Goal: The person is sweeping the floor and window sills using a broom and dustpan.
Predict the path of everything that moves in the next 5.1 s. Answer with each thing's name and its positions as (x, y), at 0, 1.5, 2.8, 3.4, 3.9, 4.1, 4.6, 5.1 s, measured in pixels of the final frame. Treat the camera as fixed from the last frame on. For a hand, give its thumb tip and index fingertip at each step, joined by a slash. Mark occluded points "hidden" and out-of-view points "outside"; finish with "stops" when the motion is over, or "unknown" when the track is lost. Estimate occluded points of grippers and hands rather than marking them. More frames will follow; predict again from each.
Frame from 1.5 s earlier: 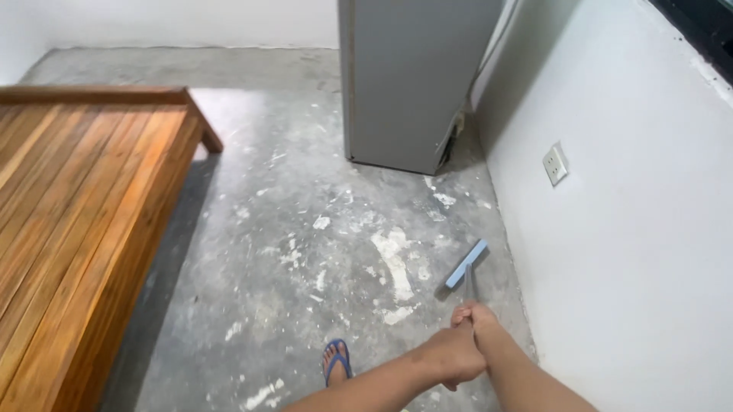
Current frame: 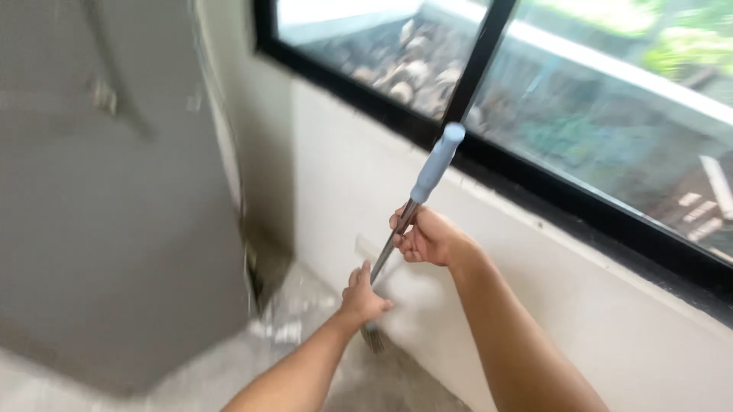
blue broom with metal handle: (385, 254) (503, 177) (333, 73) (334, 67) (580, 154) (717, 197) (456, 118) (473, 153)
left hand: (391, 298)/(362, 254) (514, 196)/(501, 200) (367, 158)/(344, 114) (359, 145)/(329, 108) (536, 200)/(543, 146) (666, 225)/(672, 163) (433, 123)/(433, 94) (442, 157)/(469, 152)
right hand: (399, 209)/(396, 225) (409, 301)/(422, 285) (360, 68)/(355, 64) (363, 61)/(359, 56) (678, 136)/(677, 134) outside (535, 148)/(524, 144) (525, 167)/(525, 165)

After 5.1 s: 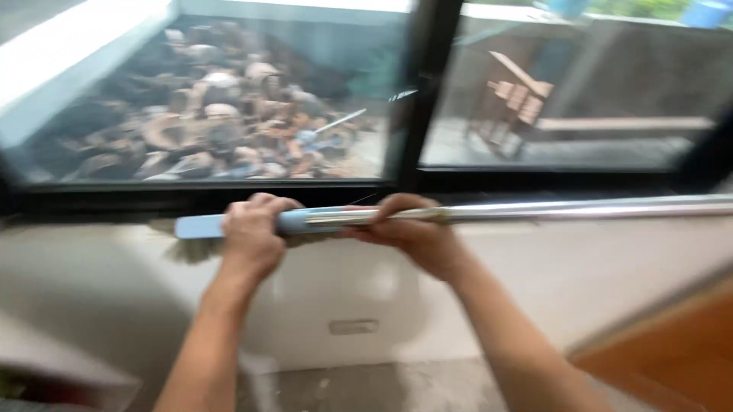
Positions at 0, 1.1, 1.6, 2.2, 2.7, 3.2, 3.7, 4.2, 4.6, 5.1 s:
blue broom with metal handle: (312, 221) (577, 263) (459, 259) (291, 240) (556, 242) (715, 239) outside outside outside (710, 231)
left hand: (274, 231)/(298, 209) (526, 289)/(515, 263) (415, 283)/(414, 245) (120, 369)/(76, 355) (386, 250)/(382, 237) (436, 232)/(437, 221) (440, 237)/(436, 229) (481, 230)/(474, 221) (526, 225)/(518, 214) (557, 213)/(550, 204)
right hand: (382, 225)/(380, 221) (730, 246)/(693, 236) (506, 260)/(477, 247) (320, 233)/(322, 232) (606, 262)/(606, 255) outside outside outside outside (727, 244)/outside

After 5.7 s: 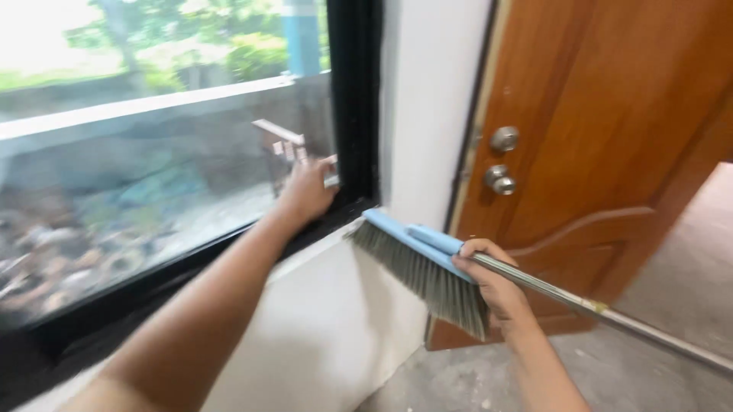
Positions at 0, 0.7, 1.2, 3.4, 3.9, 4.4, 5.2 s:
blue broom with metal handle: (440, 248) (412, 243) (407, 211) (410, 215) (411, 214) (429, 232) (435, 223)
black-framed sliding window pane: (172, 143) (208, 33) (262, 47) hidden hidden (249, 84) (209, 159)
left hand: (334, 190)/(330, 169) (363, 26)/outside (373, 97)/(379, 91) unknown
right hand: (455, 258)/(464, 257) (441, 243)/(447, 245) (431, 211)/(434, 212) (435, 211)/(436, 216) (434, 212)/(437, 213) (456, 232)/(459, 229) (462, 231)/(468, 229)

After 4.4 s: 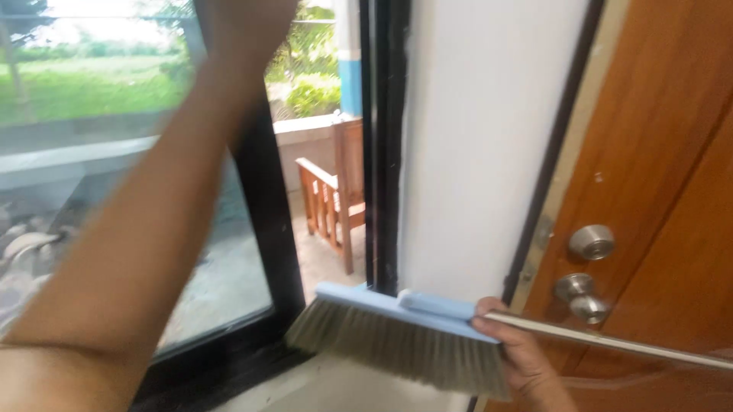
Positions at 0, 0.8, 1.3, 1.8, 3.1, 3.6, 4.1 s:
blue broom with metal handle: (441, 315) (446, 312) (337, 309) (165, 345) (95, 335) (144, 377) (306, 316)
black-framed sliding window pane: (126, 172) (110, 249) outside outside outside outside outside
left hand: (339, 27)/(336, 27) (292, 253)/(247, 238) (108, 291)/(41, 296) (38, 273)/(3, 226) outside outside/(71, 266) (124, 326)/(162, 305)
right hand: (476, 320)/(481, 315) (482, 331)/(492, 326) (367, 321)/(376, 314) (200, 349)/(199, 340) (154, 323)/(156, 314) (182, 374)/(186, 363) (329, 330)/(338, 327)

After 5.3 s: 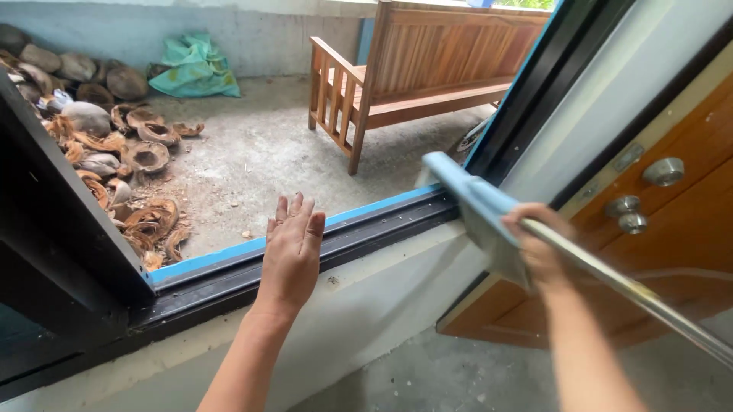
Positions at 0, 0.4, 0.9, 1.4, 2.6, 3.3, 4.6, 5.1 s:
blue broom with metal handle: (490, 206) (535, 162) (528, 143) (540, 207) (447, 184) (485, 208) (523, 229) (435, 177)
left hand: (319, 216)/(311, 198) (325, 217)/(315, 198) (323, 225)/(312, 206) (313, 223)/(310, 202) (332, 218)/(338, 203) (319, 208)/(317, 194) (302, 204)/(296, 187) (306, 201)/(300, 184)
right hand: (505, 217)/(508, 219) (551, 171)/(561, 177) (539, 150)/(549, 154) (543, 219)/(550, 222) (463, 203)/(469, 205) (496, 224)/(491, 227) (531, 258)/(534, 265) (449, 187)/(453, 199)

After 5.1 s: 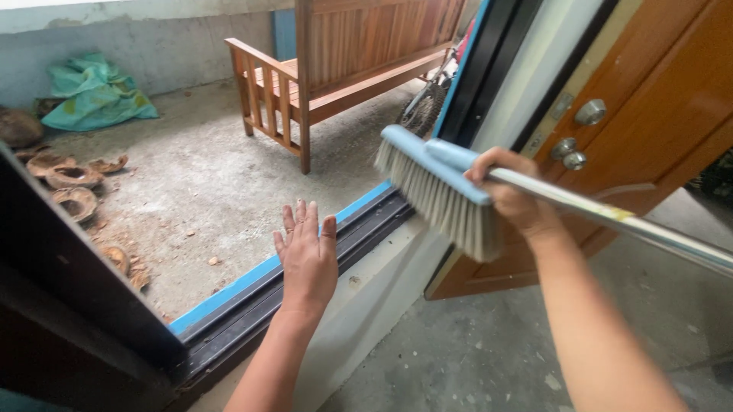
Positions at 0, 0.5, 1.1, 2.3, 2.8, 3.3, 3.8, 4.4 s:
blue broom with metal handle: (451, 167) (440, 187) (447, 179) (553, 114) (512, 124) (509, 105) (481, 87) (499, 102)
left hand: (331, 219)/(313, 203) (364, 226)/(344, 207) (405, 215)/(377, 200) (336, 188)/(326, 187) (339, 179)/(332, 175) (353, 186)/(344, 183) stops
right hand: (467, 174)/(474, 184) (473, 193)/(484, 194) (485, 161)/(484, 140) (588, 82)/(603, 87) (533, 96)/(566, 90) (530, 65)/(560, 44) (514, 57)/(542, 56) (520, 75)/(543, 69)

